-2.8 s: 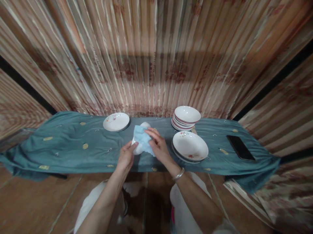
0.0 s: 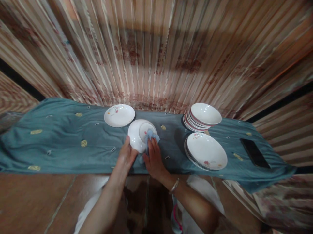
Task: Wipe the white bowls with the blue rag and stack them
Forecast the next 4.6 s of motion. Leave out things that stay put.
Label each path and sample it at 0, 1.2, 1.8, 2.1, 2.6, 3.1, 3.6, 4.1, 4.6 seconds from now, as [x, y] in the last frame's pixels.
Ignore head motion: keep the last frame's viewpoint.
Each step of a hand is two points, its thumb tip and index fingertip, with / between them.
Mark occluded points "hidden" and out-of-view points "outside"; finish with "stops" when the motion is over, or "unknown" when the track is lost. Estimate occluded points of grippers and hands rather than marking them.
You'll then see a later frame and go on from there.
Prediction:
white floral bowl: [142, 136] [144, 135] [147, 134] [146, 135] [145, 134] [145, 135] [148, 133] [151, 135] [147, 136]
blue rag: [152, 137] [152, 137] [147, 127] [153, 130] [156, 142] [152, 146] [140, 141] [144, 135] [153, 133]
left hand: [129, 136]/[134, 132] [130, 136]/[135, 132] [135, 135]/[138, 134] [135, 135]/[138, 135] [132, 135]/[136, 133] [131, 135]/[136, 132] [134, 135]/[136, 136] [132, 134]/[141, 132] [137, 135]/[140, 136]
right hand: [143, 155]/[148, 140] [143, 157]/[147, 141] [142, 142]/[145, 127] [152, 135]/[155, 123] [151, 150]/[158, 138] [144, 162]/[152, 146] [140, 154]/[133, 144] [139, 139]/[139, 128] [156, 126]/[155, 118]

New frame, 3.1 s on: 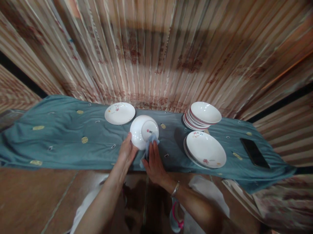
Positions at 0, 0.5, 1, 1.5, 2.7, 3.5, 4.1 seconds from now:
blue rag: [151, 143] [140, 138] [144, 132] [153, 130] [149, 147] [134, 141] [143, 149]
right hand: [143, 159]/[151, 143] [139, 150]/[133, 141] [139, 136]/[139, 125] [156, 124]/[155, 116] [147, 154]/[154, 141] [138, 151]/[131, 141] [151, 157]/[142, 150]

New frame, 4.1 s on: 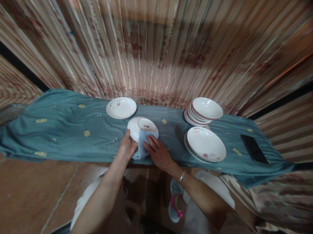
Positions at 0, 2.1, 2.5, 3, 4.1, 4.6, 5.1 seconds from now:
white floral bowl: [143, 131] [150, 130] [144, 134] [145, 131] [147, 131] [148, 131] [150, 130]
blue rag: [144, 143] [155, 125] [152, 128] [142, 142] [149, 141] [155, 137] [142, 131]
left hand: [129, 130]/[134, 125] [141, 127]/[146, 129] [132, 130]/[135, 125] [134, 131]/[141, 128] [138, 130]/[145, 127] [138, 130]/[144, 126] [140, 129]/[141, 125]
right hand: [151, 151]/[143, 144] [160, 121]/[156, 121] [160, 129]/[157, 128] [148, 147]/[149, 133] [156, 140]/[155, 131] [164, 134]/[159, 124] [143, 146]/[138, 136]

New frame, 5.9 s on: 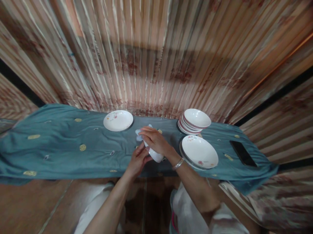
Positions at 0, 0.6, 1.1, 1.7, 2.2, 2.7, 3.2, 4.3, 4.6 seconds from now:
white floral bowl: [154, 148] [150, 146] [148, 144] [147, 144] [149, 144] [148, 145] [148, 144] [151, 145] [151, 144]
blue rag: [141, 133] [158, 136] [162, 150] [150, 149] [139, 139] [149, 134] [152, 145] [157, 131] [162, 137]
left hand: [151, 148]/[150, 142] [146, 148]/[147, 141] [143, 144]/[141, 138] [142, 143]/[141, 139] [134, 139]/[142, 141] [143, 144]/[142, 137] [146, 146]/[143, 141] [149, 148]/[149, 139] [149, 147]/[149, 139]
right hand: [143, 136]/[137, 136] [156, 131]/[154, 137] [164, 148]/[162, 142] [150, 161]/[149, 147] [142, 145]/[137, 137] [150, 137]/[147, 132] [151, 154]/[147, 143] [156, 128]/[156, 135] [162, 136]/[158, 138]

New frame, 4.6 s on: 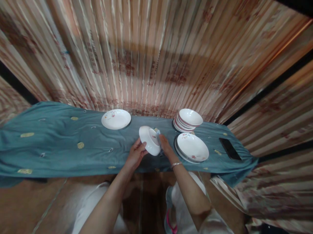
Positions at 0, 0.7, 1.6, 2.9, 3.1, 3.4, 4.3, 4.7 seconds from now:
blue rag: [158, 135] [154, 146] [159, 159] [150, 135] [148, 130] [138, 132] [150, 146] [153, 133]
left hand: [148, 143]/[147, 136] [150, 143]/[149, 137] [139, 139]/[133, 134] [142, 143]/[132, 137] [142, 143]/[132, 137] [141, 143]/[132, 137] [144, 143]/[135, 136] [145, 144]/[136, 138]
right hand: [159, 134]/[155, 135] [146, 154]/[155, 141] [162, 147]/[160, 148] [150, 140]/[147, 138] [146, 137]/[144, 132] [138, 136]/[136, 131] [154, 151]/[151, 150] [153, 140]/[151, 133]

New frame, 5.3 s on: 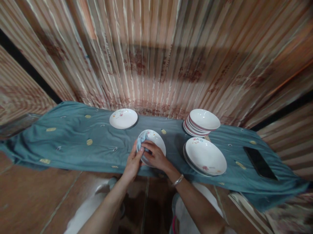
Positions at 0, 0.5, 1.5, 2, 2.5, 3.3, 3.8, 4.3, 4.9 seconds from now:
white floral bowl: [151, 148] [150, 146] [152, 149] [155, 151] [159, 152] [152, 151] [148, 151] [152, 153] [158, 154]
blue rag: [141, 141] [154, 154] [145, 156] [146, 139] [160, 135] [137, 145] [149, 167] [162, 144] [145, 143]
left hand: [144, 147]/[138, 139] [145, 146]/[138, 138] [142, 145]/[144, 143] unknown
right hand: [143, 152]/[138, 147] [158, 156]/[154, 155] [153, 162]/[146, 163] [148, 153]/[142, 141] [161, 143]/[157, 135] [139, 156]/[133, 147] [155, 172]/[148, 171] [161, 152]/[156, 150] [147, 150]/[141, 144]

